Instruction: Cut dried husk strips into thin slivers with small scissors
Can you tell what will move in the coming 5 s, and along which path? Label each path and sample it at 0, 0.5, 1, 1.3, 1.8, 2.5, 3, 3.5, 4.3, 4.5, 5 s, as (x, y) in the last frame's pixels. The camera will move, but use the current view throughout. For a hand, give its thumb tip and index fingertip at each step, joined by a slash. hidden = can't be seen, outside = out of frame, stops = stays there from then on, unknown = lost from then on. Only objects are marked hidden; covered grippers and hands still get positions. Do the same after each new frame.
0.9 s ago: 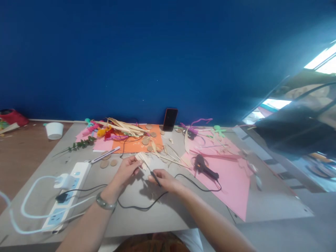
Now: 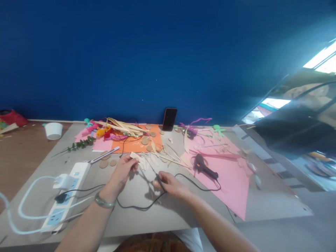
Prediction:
small black-handled scissors: (157, 177) (156, 178) (153, 177) (153, 178) (153, 177) (153, 178) (153, 177) (153, 177) (155, 158) (152, 161) (155, 161)
pale dried husk strip: (135, 157) (137, 156) (138, 157) (138, 157) (138, 157) (139, 158) (140, 160) (141, 162) (144, 164) stops
left hand: (140, 159)/(141, 158) (140, 159)/(135, 158) (141, 160)/(137, 159) (142, 161)/(137, 160) (143, 161)/(138, 160) (143, 162)/(138, 161) (144, 165)/(140, 163) (145, 166)/(141, 164) (143, 163)/(142, 163) (147, 164)/(145, 164) (147, 164)/(143, 167)
right hand: (152, 182)/(163, 183) (151, 185)/(162, 184) (147, 186)/(159, 184) (148, 185)/(159, 184) (149, 185)/(160, 184) (149, 186)/(160, 184) (148, 186)/(160, 183) (149, 185)/(161, 183) (155, 163)/(160, 163) (149, 167)/(156, 166) (147, 168)/(155, 168)

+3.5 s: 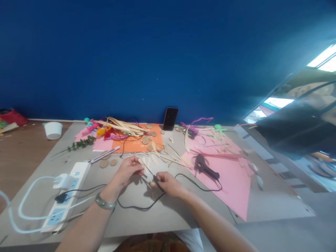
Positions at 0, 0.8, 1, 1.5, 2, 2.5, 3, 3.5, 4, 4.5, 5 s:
small black-handled scissors: (154, 177) (156, 158) (153, 161) (155, 161) (157, 159) (156, 165) (157, 164) (157, 166) (156, 165) (158, 165) (161, 163)
pale dried husk strip: (141, 162) (144, 164) (146, 163) stops
left hand: (146, 166)/(142, 164) (144, 163)/(142, 163) (148, 165)/(145, 164) (147, 164)/(144, 167) (146, 163)/(145, 165) (150, 167)/(145, 170) (149, 167)/(145, 168) (149, 168)/(146, 171) (150, 167)/(146, 171) (149, 167)/(146, 169) (148, 164)/(145, 166)
right hand: (149, 185)/(162, 183) (156, 163)/(161, 163) (150, 167)/(156, 166) (148, 168)/(156, 168) (150, 168)/(154, 170) (147, 173)/(156, 172) (149, 171)/(155, 171) (149, 172)/(158, 172) (148, 171)/(157, 172) (149, 171)/(157, 171) (152, 169)/(159, 170)

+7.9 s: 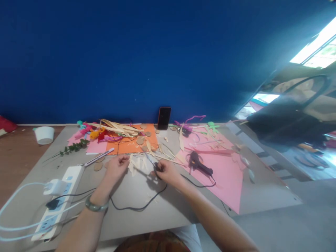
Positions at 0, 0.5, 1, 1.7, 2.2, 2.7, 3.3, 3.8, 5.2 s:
small black-handled scissors: (154, 165) (143, 160) (146, 160) (146, 160) (147, 160) (153, 156) (154, 154) (149, 159) (152, 157)
pale dried husk strip: (131, 159) (130, 166) hidden hidden hidden hidden hidden hidden hidden
left hand: (130, 160)/(130, 159) (123, 164)/(124, 163) (127, 164)/(125, 165) (134, 169)/(130, 169) (128, 168)/(128, 168) (135, 166)/(137, 166) (129, 165)/(135, 165) (129, 163)/(129, 161) (143, 167)/(139, 171)
right hand: (153, 171)/(162, 171) (146, 166)/(149, 165) (150, 166)/(153, 166) (150, 166)/(153, 166) (151, 166)/(154, 166) (153, 162)/(157, 162) (155, 160)/(159, 161) (152, 164)/(155, 165) (145, 164)/(152, 164)

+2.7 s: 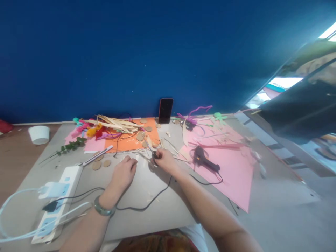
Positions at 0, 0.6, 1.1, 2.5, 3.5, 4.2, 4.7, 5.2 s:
narrow dried husk strip: hidden hidden hidden (142, 168) (125, 165) (126, 166) (126, 161) (125, 157)
left hand: (135, 164)/(137, 164) (129, 164)/(135, 163) (129, 161)/(130, 158) (143, 167)/(140, 170) (126, 167)/(126, 159) (119, 156)/(120, 153) (123, 164)/(126, 160) (124, 159)/(123, 156)
right hand: (155, 159)/(159, 160) (157, 157)/(160, 158) (153, 161)/(157, 162) (145, 163)/(152, 162) (151, 156)/(159, 156) (151, 156)/(159, 156) (151, 157)/(158, 157) (152, 155)/(159, 156)

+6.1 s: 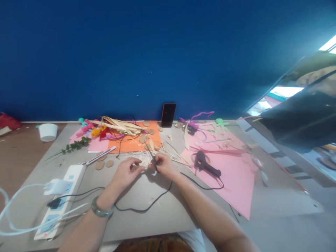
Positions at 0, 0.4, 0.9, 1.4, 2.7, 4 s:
narrow dried husk strip: (144, 164) (145, 174) (146, 175) (146, 176) (147, 173) (147, 171)
left hand: (142, 166)/(141, 164) (148, 176)/(146, 177) (148, 173)/(145, 175) (148, 173)/(145, 174) (148, 170)/(145, 173) (148, 169)/(145, 172)

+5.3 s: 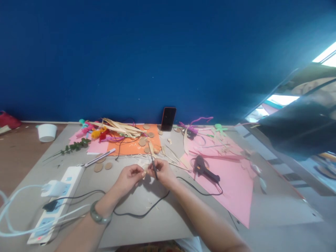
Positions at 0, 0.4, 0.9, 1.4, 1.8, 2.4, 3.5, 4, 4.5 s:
small black-handled scissors: (153, 164) (152, 165) (154, 164) (157, 161) (161, 157) (144, 173) stops
narrow dried husk strip: (145, 172) (144, 172) (145, 172) (139, 164) (131, 158) (128, 156) stops
left hand: (146, 173)/(144, 175) (145, 176)/(144, 176) (145, 176)/(142, 177) (139, 166)/(137, 168) (135, 162)/(131, 162) (130, 159)/(130, 162) stops
right hand: (146, 173)/(155, 170) (145, 174)/(154, 171) (146, 172)/(155, 170) (149, 166)/(157, 167) (151, 163)/(158, 164) (140, 186)/(147, 178) (140, 184)/(151, 180) stops

